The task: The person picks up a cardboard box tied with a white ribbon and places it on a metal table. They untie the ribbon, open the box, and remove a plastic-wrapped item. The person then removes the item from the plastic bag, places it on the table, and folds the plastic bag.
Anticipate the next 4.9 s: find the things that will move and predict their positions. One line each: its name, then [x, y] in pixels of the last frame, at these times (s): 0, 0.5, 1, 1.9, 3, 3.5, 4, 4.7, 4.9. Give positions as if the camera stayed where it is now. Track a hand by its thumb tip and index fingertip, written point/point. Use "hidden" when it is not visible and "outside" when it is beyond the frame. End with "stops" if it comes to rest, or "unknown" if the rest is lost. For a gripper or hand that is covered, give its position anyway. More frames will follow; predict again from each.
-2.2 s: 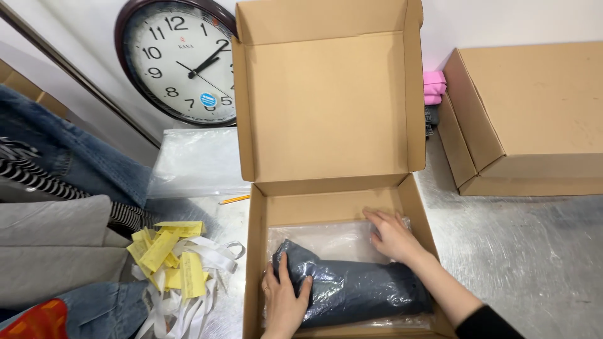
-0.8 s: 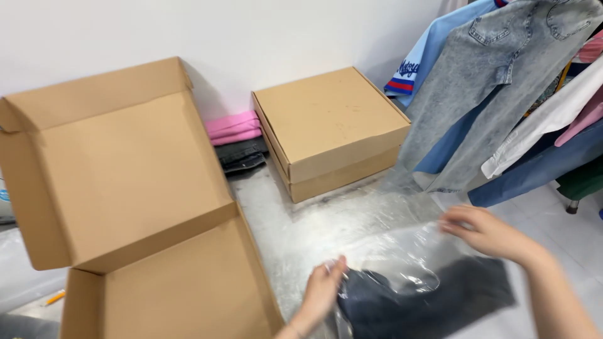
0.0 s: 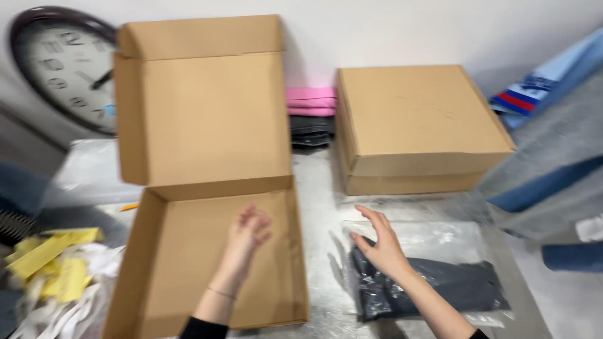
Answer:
brown cardboard mailer box: [215, 198] [226, 194] [225, 195] [241, 282] [225, 225] [220, 193] [214, 199] [254, 232] [260, 230]
left hand: [261, 218]/[255, 208] [144, 155]/[143, 156] [111, 141]/[127, 136] unknown
right hand: [353, 236]/[357, 205] [300, 230]/[320, 206] [303, 230]/[312, 225] [315, 292]/[318, 282] [330, 236]/[334, 207] [308, 168]/[309, 156] [299, 169]/[296, 164] [333, 282]/[336, 267] [322, 274]/[331, 268]

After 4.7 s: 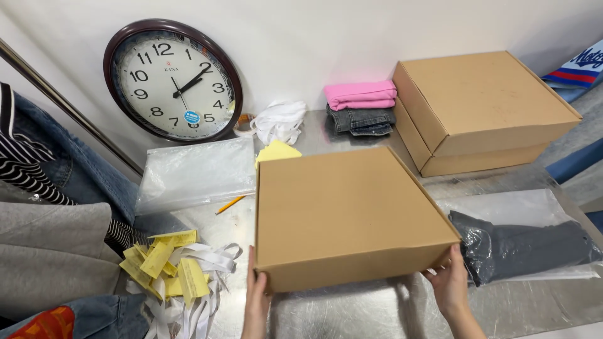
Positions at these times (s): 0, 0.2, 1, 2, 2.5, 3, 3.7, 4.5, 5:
brown cardboard mailer box: [344, 218] [344, 218] [446, 102] [475, 92] [471, 77] stops
clear plastic garment bag: [516, 235] [516, 235] [516, 235] [516, 235] [526, 215] [453, 237] [325, 212] [328, 216] [349, 297]
folded dark garment: [520, 248] [520, 248] [520, 248] [520, 248] [531, 234] [455, 257] [317, 197] [314, 200] [318, 206]
left hand: [265, 273]/[249, 247] [271, 272]/[264, 255] [387, 170]/[361, 149] [463, 104]/[438, 103] [433, 230]/[411, 228] [376, 242]/[367, 256] [268, 252]/[270, 238] [265, 241]/[264, 237] outside
right hand: [456, 247]/[446, 236] [435, 244]/[433, 241] [601, 147]/[588, 141] outside/[593, 94] [558, 212]/[553, 217] [473, 217]/[478, 220] [397, 222]/[387, 216] [393, 212]/[392, 208] [423, 297]/[415, 294]

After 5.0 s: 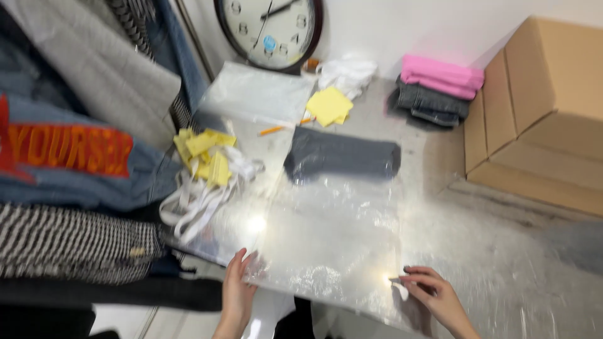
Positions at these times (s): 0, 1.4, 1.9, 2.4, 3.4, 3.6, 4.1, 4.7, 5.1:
clear plastic garment bag: [332, 235] [344, 228] [335, 215] [331, 202] [327, 219] [341, 210] [351, 204] [360, 201] [331, 219]
folded dark garment: [342, 157] [342, 157] [343, 157] [349, 155] [344, 194] [329, 221] [258, 338] [237, 300] [347, 190]
left hand: [242, 256]/[245, 250] [320, 224]/[316, 219] [338, 193]/[333, 190] [362, 144]/[343, 164] [354, 188]/[347, 186] [342, 227]/[336, 218] outside outside/[244, 301] [360, 198]/[359, 187]
right hand: [406, 286]/[400, 281] [332, 279]/[324, 276] [389, 147]/[385, 141] [366, 147]/[365, 152] [377, 159]/[375, 163] [387, 145]/[385, 151] [364, 170]/[366, 147] [331, 279]/[328, 250] [386, 255]/[386, 217]

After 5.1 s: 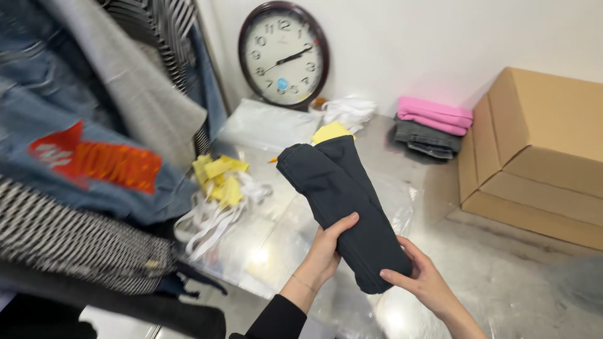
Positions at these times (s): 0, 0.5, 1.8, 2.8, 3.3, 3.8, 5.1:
clear plastic garment bag: [330, 250] [330, 250] [330, 250] [330, 250] [322, 254] [361, 272] [361, 261]
folded dark garment: [344, 209] [365, 175] [406, 140] [408, 149] stops
left hand: [354, 213]/[355, 205] [342, 142]/[358, 144] [382, 113]/[364, 125] [362, 154]/[361, 156] [334, 275]/[314, 244] [323, 282]/[324, 240] [348, 267]/[346, 243]
right hand: [381, 273]/[381, 237] [394, 222]/[403, 182] [451, 173]/[460, 166] [436, 185]/[443, 176] [417, 189]/[416, 192] [476, 289]/[475, 289] [378, 277]/[390, 266]

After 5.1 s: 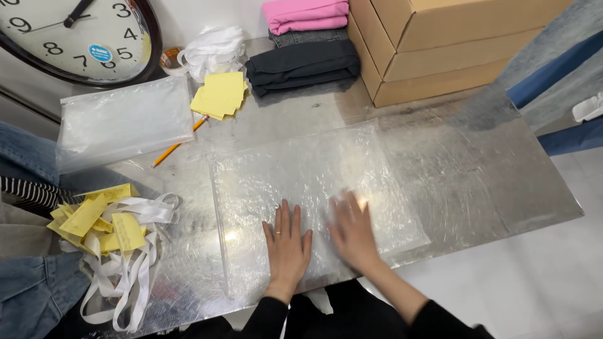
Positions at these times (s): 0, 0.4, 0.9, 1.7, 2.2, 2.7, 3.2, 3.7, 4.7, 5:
clear plastic garment bag: [316, 207] [316, 199] [316, 199] [316, 199] [329, 193] [331, 202] [342, 210] [321, 247] [343, 240] [344, 239]
left hand: [306, 230]/[292, 207] [251, 237]/[226, 221] [309, 156]/[300, 137] [240, 258]/[225, 247] [260, 293]/[256, 292] [257, 284]/[255, 277] [275, 271]/[280, 268] [239, 270]/[222, 239] [293, 200]/[279, 198] [279, 207]/[276, 208]
right hand: [337, 220]/[343, 201] [409, 195]/[421, 176] [317, 152]/[315, 132] [341, 214]/[344, 186] [314, 248]/[308, 228] [301, 273]/[291, 270] outside/[286, 288] [372, 299]/[356, 275] [413, 224]/[425, 215] [410, 222]/[425, 221]

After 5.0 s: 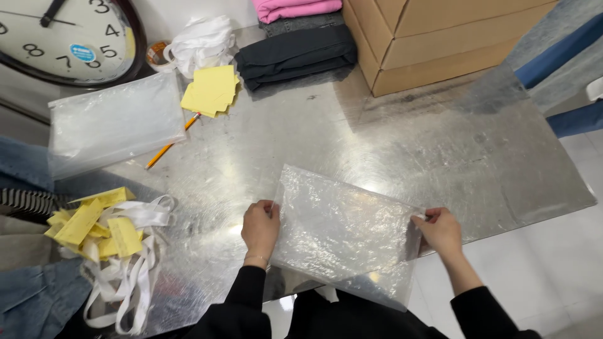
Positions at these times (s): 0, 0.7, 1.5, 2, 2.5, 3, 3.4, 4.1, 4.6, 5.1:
clear plastic garment bag: [344, 235] [309, 202] [308, 196] [313, 196] [318, 204] [292, 187] [273, 186] [258, 170] [138, 119] [139, 125]
left hand: [274, 208]/[271, 208] [238, 214]/[230, 212] [293, 226]/[276, 206] [243, 224]/[227, 209] [247, 184]/[242, 188] [212, 172]/[212, 177] [202, 186]/[194, 187] [151, 165]/[155, 151] [62, 129]/[55, 119] [74, 137]/[46, 123]
right hand: [411, 217]/[427, 215] [359, 152]/[364, 146] [345, 219]/[354, 195] [372, 186]/[384, 169] [358, 149]/[365, 148] [335, 127]/[338, 129] [303, 127]/[308, 123] [297, 144]/[304, 147] [170, 89]/[183, 85] [177, 98]/[191, 92]

